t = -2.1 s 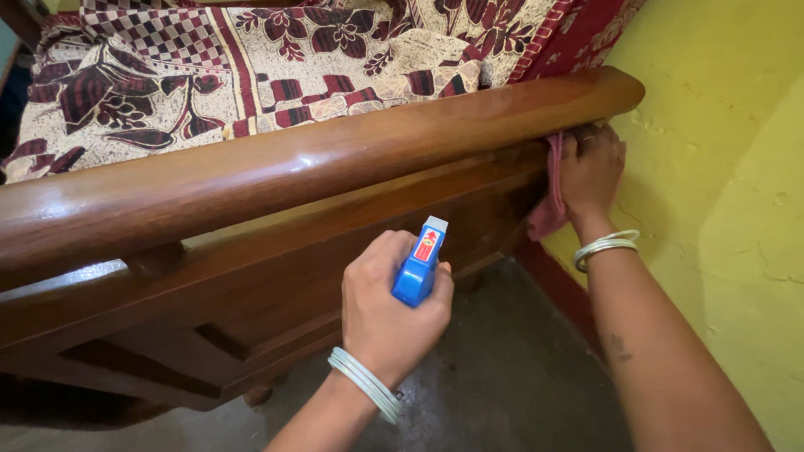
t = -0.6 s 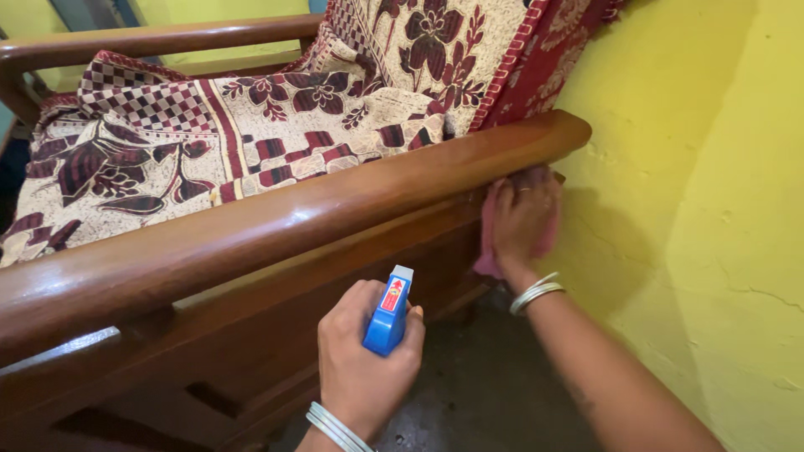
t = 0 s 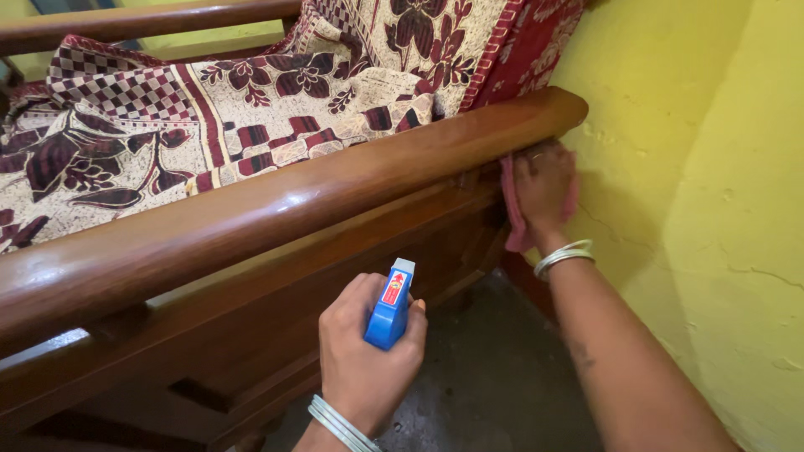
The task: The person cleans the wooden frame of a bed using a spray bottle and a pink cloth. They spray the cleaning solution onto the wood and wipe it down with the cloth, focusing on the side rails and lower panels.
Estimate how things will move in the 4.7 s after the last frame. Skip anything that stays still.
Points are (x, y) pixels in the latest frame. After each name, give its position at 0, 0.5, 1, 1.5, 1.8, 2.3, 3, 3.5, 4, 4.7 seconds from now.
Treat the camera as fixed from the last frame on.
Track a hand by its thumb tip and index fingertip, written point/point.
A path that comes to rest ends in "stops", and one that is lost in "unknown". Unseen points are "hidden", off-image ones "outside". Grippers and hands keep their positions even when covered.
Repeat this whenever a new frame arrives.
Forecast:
spray bottle with blue trigger head: (391, 309) (382, 308) (379, 306) (377, 312) (379, 313) (377, 317) (395, 308) (403, 311) (405, 317) (406, 320)
pink cloth: (534, 198) (520, 204) (479, 215) (543, 202) (525, 211) (503, 168) (550, 120) (532, 141) (550, 120) (562, 120)
left hand: (415, 303)/(396, 305) (408, 301)/(389, 303) (406, 300)/(387, 302) (402, 304)/(379, 305) (405, 305)/(383, 308) (404, 309)/(382, 313) (422, 299)/(399, 302) (426, 303)/(406, 304) (428, 311)/(408, 311) (428, 314)/(408, 318)
right hand: (520, 158)/(525, 149) (523, 169)/(525, 150) (476, 186)/(500, 162) (522, 156)/(531, 145) (511, 167)/(524, 163) (489, 132)/(517, 112) (551, 95)/(553, 90) (520, 115)/(522, 105) (567, 92)/(571, 78) (569, 84)/(578, 83)

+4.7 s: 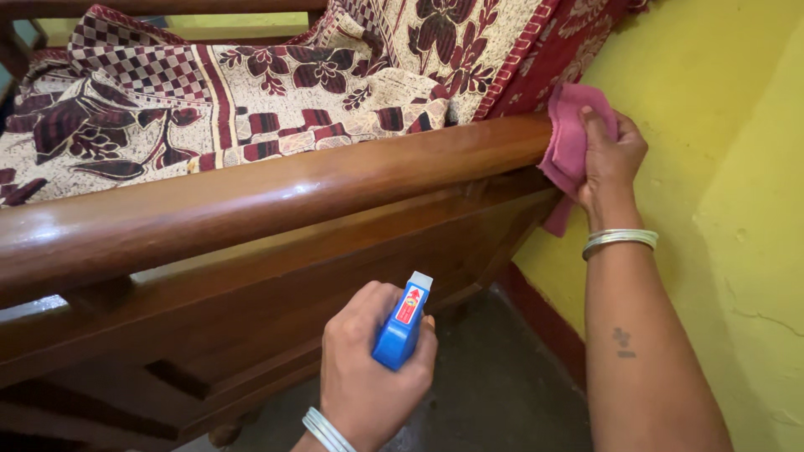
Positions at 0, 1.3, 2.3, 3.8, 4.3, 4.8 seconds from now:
spray bottle with blue trigger head: (402, 325) (397, 333) (358, 330) (212, 339) (221, 384) (208, 366)
pink cloth: (575, 144) (555, 158) (528, 157) (474, 182) (473, 181) (466, 196)
left hand: (425, 322)/(404, 323) (421, 328)/(396, 331) (381, 325)/(356, 329) (262, 335)/(246, 341) (261, 384)/(241, 387) (250, 369)/(234, 372)
right hand: (586, 110)/(595, 110) (542, 116)/(557, 108) (505, 124)/(514, 118) (424, 149)/(452, 130) (425, 142)/(452, 126) (400, 157)/(424, 136)

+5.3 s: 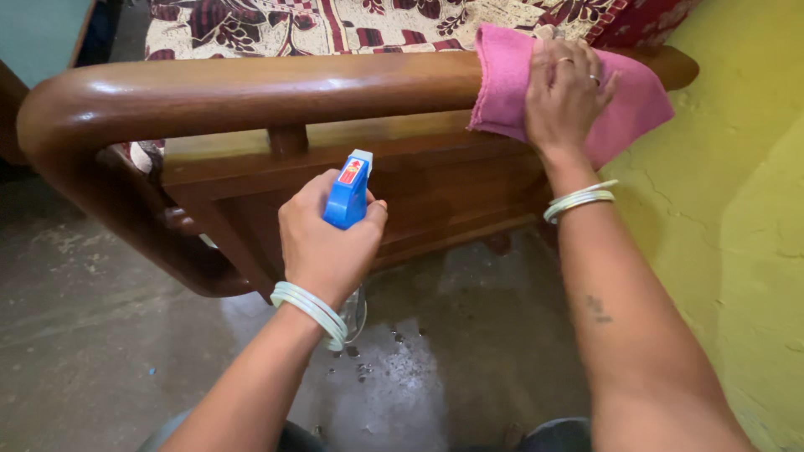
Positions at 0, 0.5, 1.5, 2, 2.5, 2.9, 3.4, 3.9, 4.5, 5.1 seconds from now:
spray bottle with blue trigger head: (348, 195) (345, 198) (350, 215) (344, 213) (318, 206) (297, 208) (277, 207) (268, 211) (253, 216) (256, 215)
pink cloth: (568, 95) (511, 97) (535, 96) (468, 97) (489, 100) (476, 101) (434, 101) (452, 102) (444, 98) (420, 91)
left hand: (378, 201)/(363, 204) (374, 204)/(359, 207) (377, 219)/(361, 221) (372, 218)/(355, 220) (348, 209)/(332, 214) (329, 210)/(312, 214) (312, 210)/(294, 215) (307, 214)/(293, 219) (289, 216)/(273, 223) (290, 214)/(274, 221)
right hand: (540, 48)/(548, 42) (456, 48)/(464, 45) (501, 47)/(504, 42) (392, 69)/(403, 41) (465, 89)/(478, 47) (438, 54)/(439, 46) (361, 78)/(380, 44) (418, 81)/(420, 49) outside (460, 47)/(465, 45)

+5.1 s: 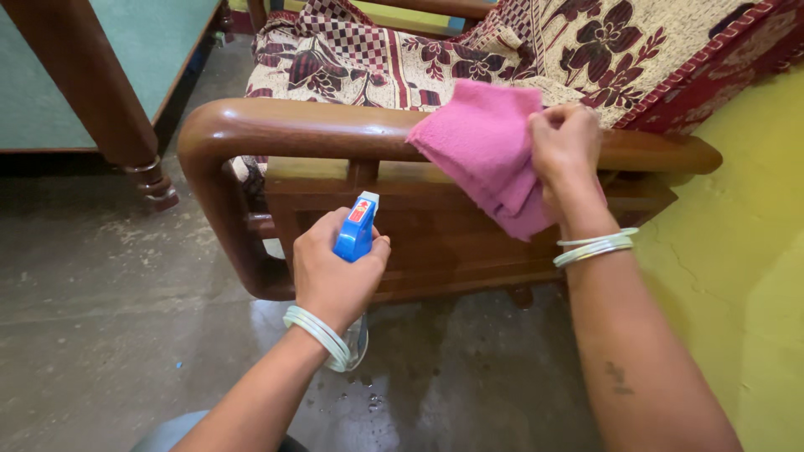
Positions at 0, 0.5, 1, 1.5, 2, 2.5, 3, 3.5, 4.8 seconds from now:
spray bottle with blue trigger head: (357, 232) (358, 231) (360, 233) (360, 234) (362, 236) (365, 235) (369, 235) (372, 239) (364, 239)
pink cloth: (492, 151) (528, 83) (548, 131) (508, 65) (494, 138) (471, 133) (465, 143) (481, 144) (514, 154)
right hand: (534, 121)/(538, 120) (587, 38)/(633, 3) (571, 96)/(568, 49) (582, 25)/outside (497, 120)/(518, 109) (505, 83)/(500, 76) (476, 100)/(494, 90) (443, 151)/(468, 112) (489, 173)/(502, 123)

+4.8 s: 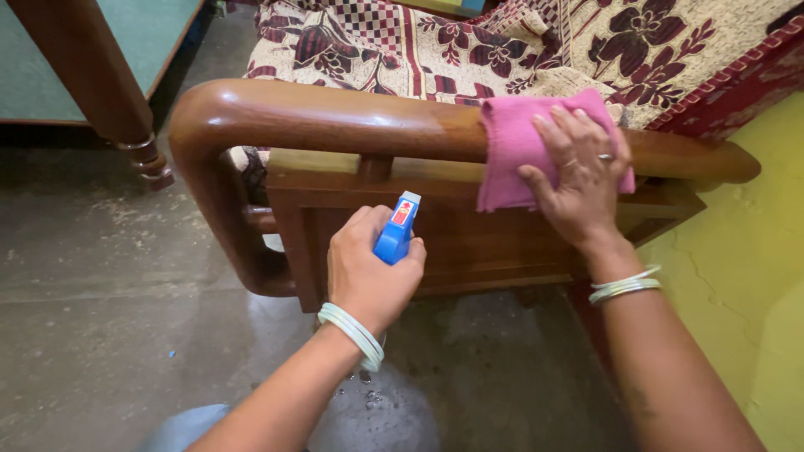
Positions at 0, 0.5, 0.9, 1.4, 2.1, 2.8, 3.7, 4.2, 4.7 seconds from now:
spray bottle with blue trigger head: (396, 232) (394, 232) (393, 231) (395, 231) (370, 232) (343, 231) (294, 231) (273, 243) (290, 238)
pink cloth: (550, 151) (545, 147) (475, 141) (553, 148) (454, 139) (528, 145) (503, 140) (476, 138) (407, 127)
left hand: (417, 239)/(399, 239) (413, 238)/(395, 238) (412, 236)/(393, 235) (415, 237)/(398, 238) (390, 237)/(369, 239) (365, 236)/(350, 238) (326, 234)/(310, 234) (308, 245)/(294, 247) (323, 241)/(307, 239)
right hand: (523, 170)/(539, 118) (520, 130)/(529, 111) (428, 157)/(452, 105) (518, 168)/(542, 118) (407, 166)/(434, 111) (503, 137)/(520, 112) (485, 133)/(500, 110) (452, 105)/(460, 101) (360, 130)/(386, 80)

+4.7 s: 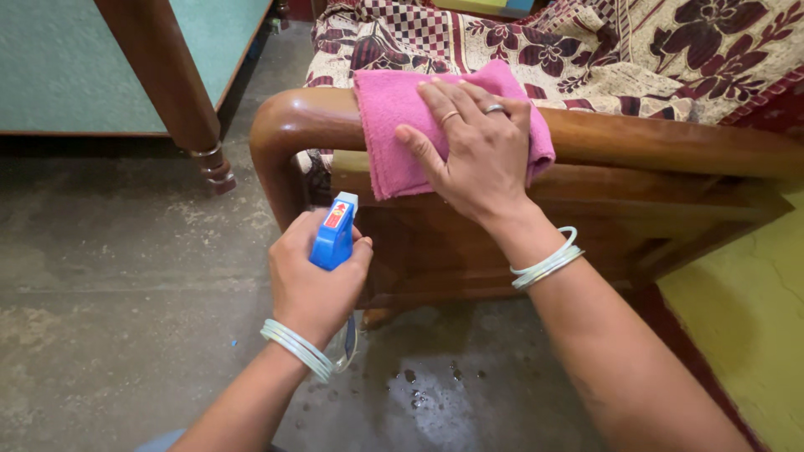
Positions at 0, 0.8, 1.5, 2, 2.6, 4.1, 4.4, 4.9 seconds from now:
pink cloth: (446, 128) (480, 127) (408, 133) (444, 131) (393, 130) (401, 137) (405, 172) (410, 182)
left hand: (363, 240)/(349, 237) (354, 235)/(339, 234) (358, 234)/(342, 235) (357, 234)/(342, 236) (357, 238)/(342, 239) (351, 231)/(336, 234) (350, 231)/(330, 233) (344, 230)/(330, 235)
right hand: (400, 132)/(426, 83) (443, 88)/(454, 86) (373, 144)/(386, 99) (409, 109)/(429, 86) (339, 118)/(352, 77) (357, 156)/(359, 122) (356, 212)/(351, 186) (350, 220)/(358, 157)

